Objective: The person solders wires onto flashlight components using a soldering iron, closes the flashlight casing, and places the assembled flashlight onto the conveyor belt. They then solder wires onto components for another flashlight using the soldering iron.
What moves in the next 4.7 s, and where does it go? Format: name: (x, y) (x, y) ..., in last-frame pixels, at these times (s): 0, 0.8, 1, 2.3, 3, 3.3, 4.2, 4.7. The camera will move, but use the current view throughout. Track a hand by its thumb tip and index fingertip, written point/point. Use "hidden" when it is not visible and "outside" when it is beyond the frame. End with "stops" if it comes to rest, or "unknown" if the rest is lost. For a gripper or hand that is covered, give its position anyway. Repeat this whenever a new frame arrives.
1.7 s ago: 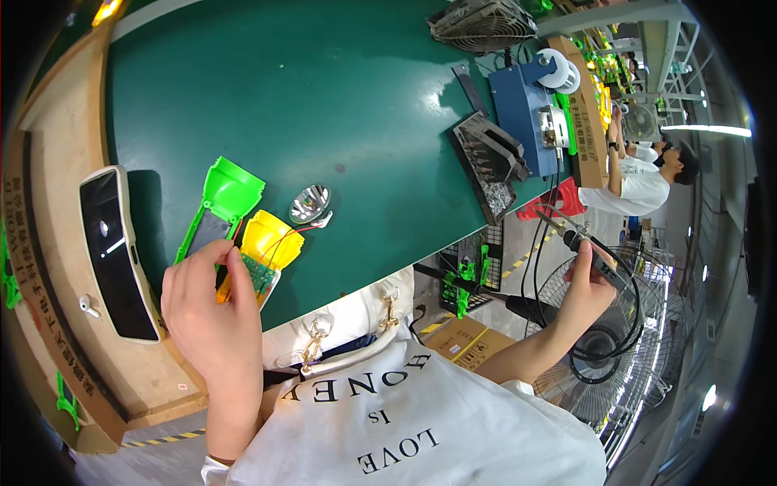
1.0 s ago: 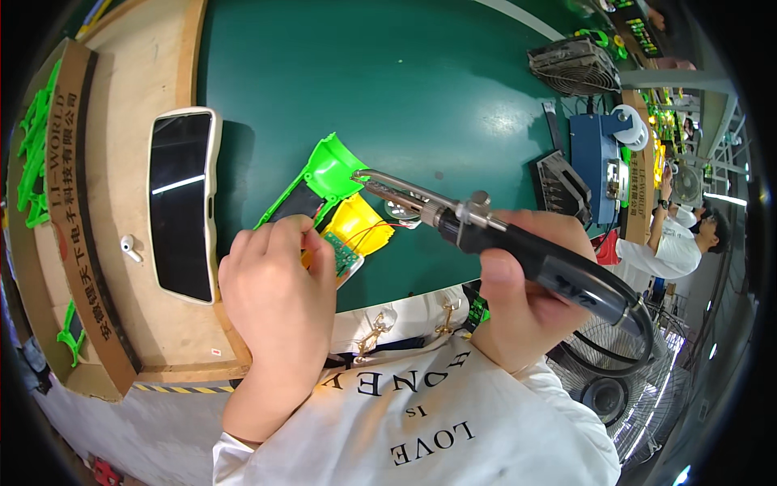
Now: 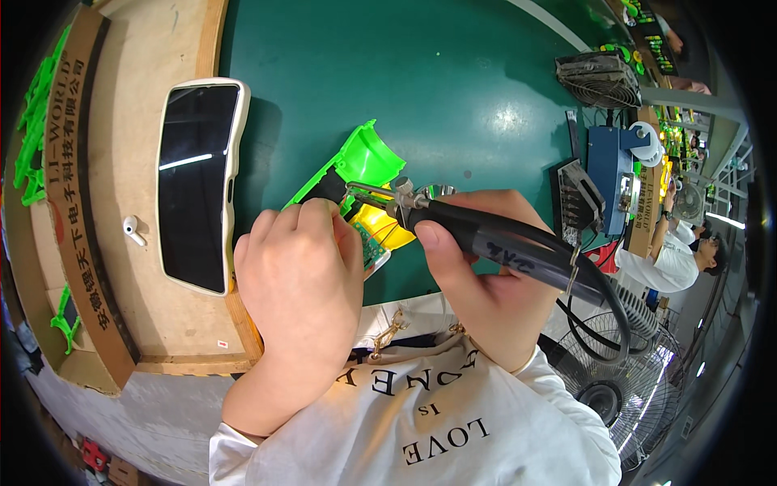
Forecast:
soldering iron: (467, 228) (468, 226) (469, 227) (475, 224) (498, 218) (563, 182) (518, 230) (475, 228)
right hand: (423, 231)/(449, 214) (423, 228)/(450, 214) (426, 229)/(452, 213) (434, 229)/(449, 207) (465, 226)/(494, 198) (563, 185)/(579, 171) (500, 237)/(519, 208) (437, 234)/(456, 208)

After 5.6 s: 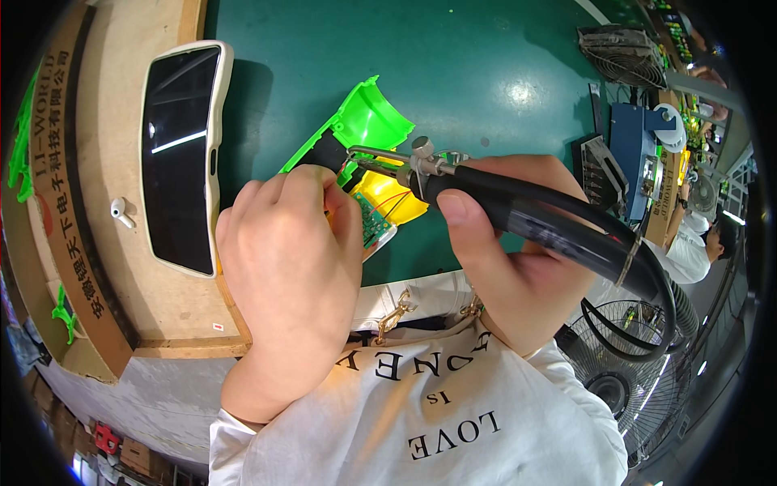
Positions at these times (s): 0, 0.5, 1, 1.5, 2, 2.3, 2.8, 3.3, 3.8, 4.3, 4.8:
soldering iron: (492, 200) (495, 201) (537, 203) (557, 203) (571, 152) (552, 163) (554, 165) (544, 167) (551, 207) stops
green flashlight casing half: (338, 140) (338, 140) (338, 140) (338, 140) (325, 158) (332, 149) (314, 169) (343, 230) outside hidden hidden
yellow flashlight body with circuit board: (374, 215) (374, 215) (374, 215) (374, 215) (374, 215) (374, 215) (374, 215) (375, 194) outside outside outside
right hand: (450, 209)/(471, 179) (453, 209)/(473, 175) (499, 208)/(526, 178) (542, 210)/(568, 178) (593, 162)/(571, 145) (571, 167)/(553, 153) (574, 168)/(559, 157) (562, 165)/(548, 157) (560, 209)/(551, 203) (550, 215)/(540, 206) (562, 220)/(546, 210)

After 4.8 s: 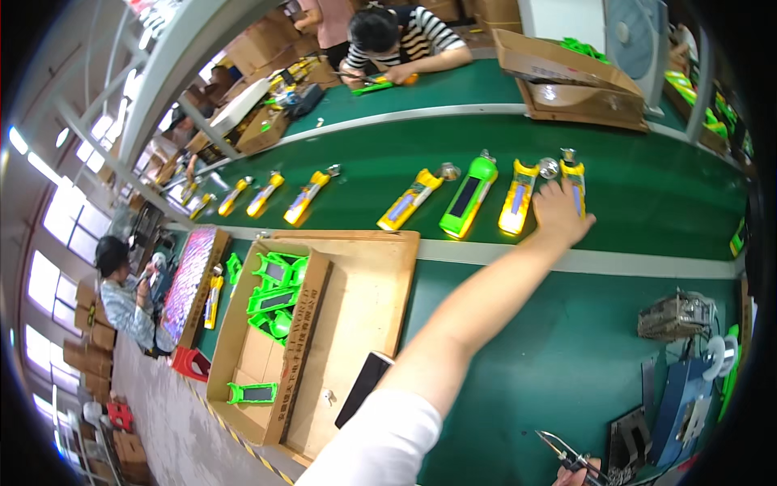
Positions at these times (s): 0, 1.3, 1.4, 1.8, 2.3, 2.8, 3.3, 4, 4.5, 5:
soldering iron: (577, 465) outside outside outside (587, 483) (568, 485) outside (596, 475) (614, 469) (611, 470)
yellow flashlight body with circuit board: (573, 186) (500, 437) (496, 443) (487, 448) (474, 451) (474, 451) (474, 451) (487, 451) (500, 440) (498, 438)
green flashlight casing half: (254, 394) (254, 394) (254, 394) (254, 394) (254, 394) (238, 379) (421, 423) (477, 427) (452, 420) (452, 420)
left hand: (586, 218)/(560, 183) (460, 456)/(478, 434) (456, 459)/(473, 439) (453, 472)/(459, 444) (258, 399)/(251, 388) (263, 378)/(251, 389) (396, 458)/(400, 444) (454, 466)/(469, 431) (500, 453)/(509, 435) (510, 439)/(514, 427)
right hand: (582, 472)/(579, 465) outside/(561, 484) outside/(557, 485) outside/(576, 485) outside/(593, 478) outside/(579, 480) outside/(596, 484) (602, 483)/(609, 468) (620, 474)/(617, 467) (618, 480)/(620, 468)

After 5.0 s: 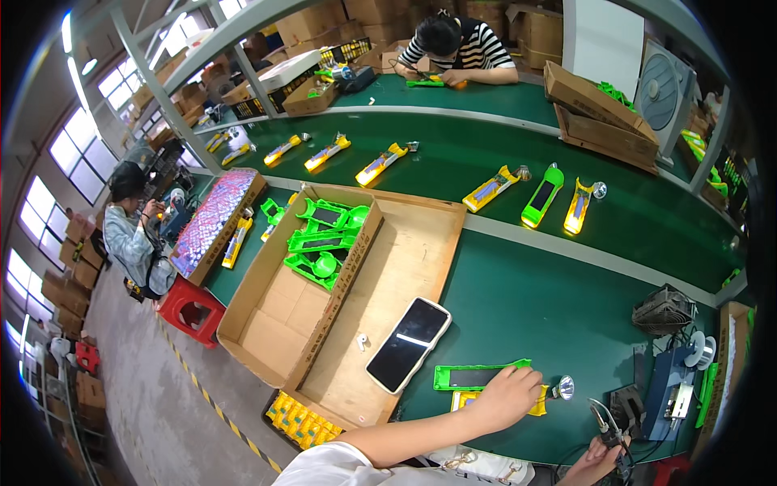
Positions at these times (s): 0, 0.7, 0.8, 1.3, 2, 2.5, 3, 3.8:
soldering iron: (613, 440) (613, 448) (610, 448) (577, 437) (578, 434) (554, 416) (580, 411) (556, 384)
yellow flashlight body with circuit board: (516, 402) (490, 405) (491, 407) (467, 412) (482, 411) stops
left hand: (529, 402)/(534, 390) (489, 413)/(490, 408) (479, 410)/(480, 406) (445, 405)/(444, 401) (447, 405)/(447, 403) (442, 397)/(444, 392) (474, 403)/(476, 397) (463, 395)/(466, 391)
right hand: (621, 448)/(621, 439) (622, 454)/(614, 449) (617, 453)/(611, 451) (568, 432)/(574, 422) (567, 436)/(579, 423) (553, 421)/(561, 410) (585, 414)/(584, 410) (550, 382)/(554, 375)

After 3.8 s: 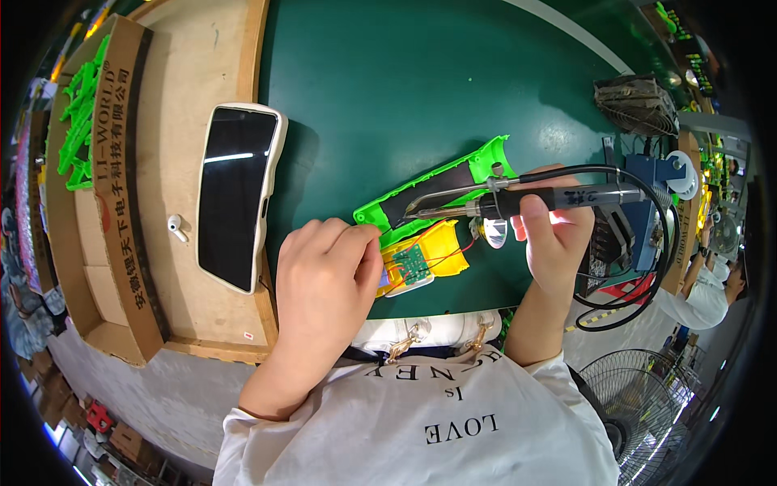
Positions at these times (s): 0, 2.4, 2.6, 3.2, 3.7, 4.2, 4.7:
soldering iron: (528, 202) (514, 195) (512, 196) (512, 195) (562, 196) (610, 223) (615, 233)
green flashlight casing half: (431, 192) (431, 192) (431, 192) (431, 192) (431, 192) (432, 189) (413, 208)
left hand: (364, 245)/(367, 238) (365, 237)/(368, 232) (364, 236)/(368, 231) (364, 235)/(368, 230) (366, 237)/(368, 230) (382, 212)/(377, 200) (367, 203)/(367, 190)
right hand: (518, 199)/(522, 185) (501, 192)/(503, 181) (500, 194)/(502, 183) (502, 190)/(502, 182) (573, 190)/(556, 177) (626, 220)/(612, 198) (623, 234)/(615, 218)

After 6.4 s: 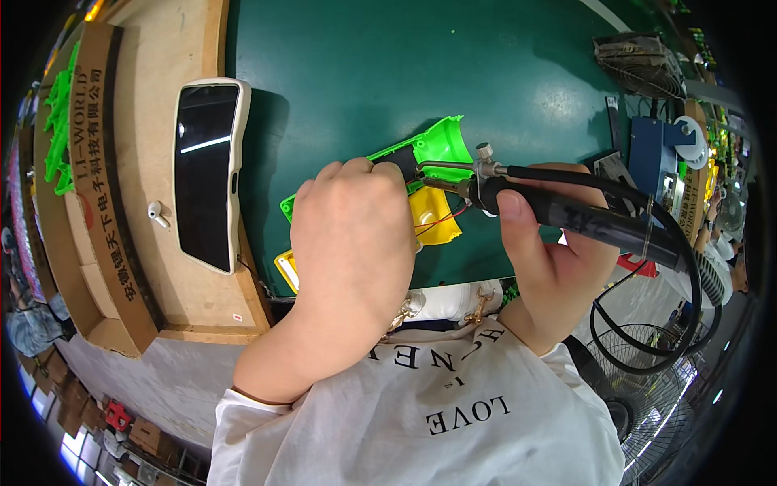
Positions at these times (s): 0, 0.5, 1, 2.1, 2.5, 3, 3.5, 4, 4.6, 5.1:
soldering iron: (534, 204) (536, 195) (537, 195) (536, 191) (538, 192) (550, 194) (564, 196) (690, 238) (677, 205) (677, 203)
right hand: (497, 203)/(520, 180) (500, 194)/(517, 169) (495, 185)/(519, 172) (507, 187)/(520, 169) (509, 187)/(521, 169) unknown

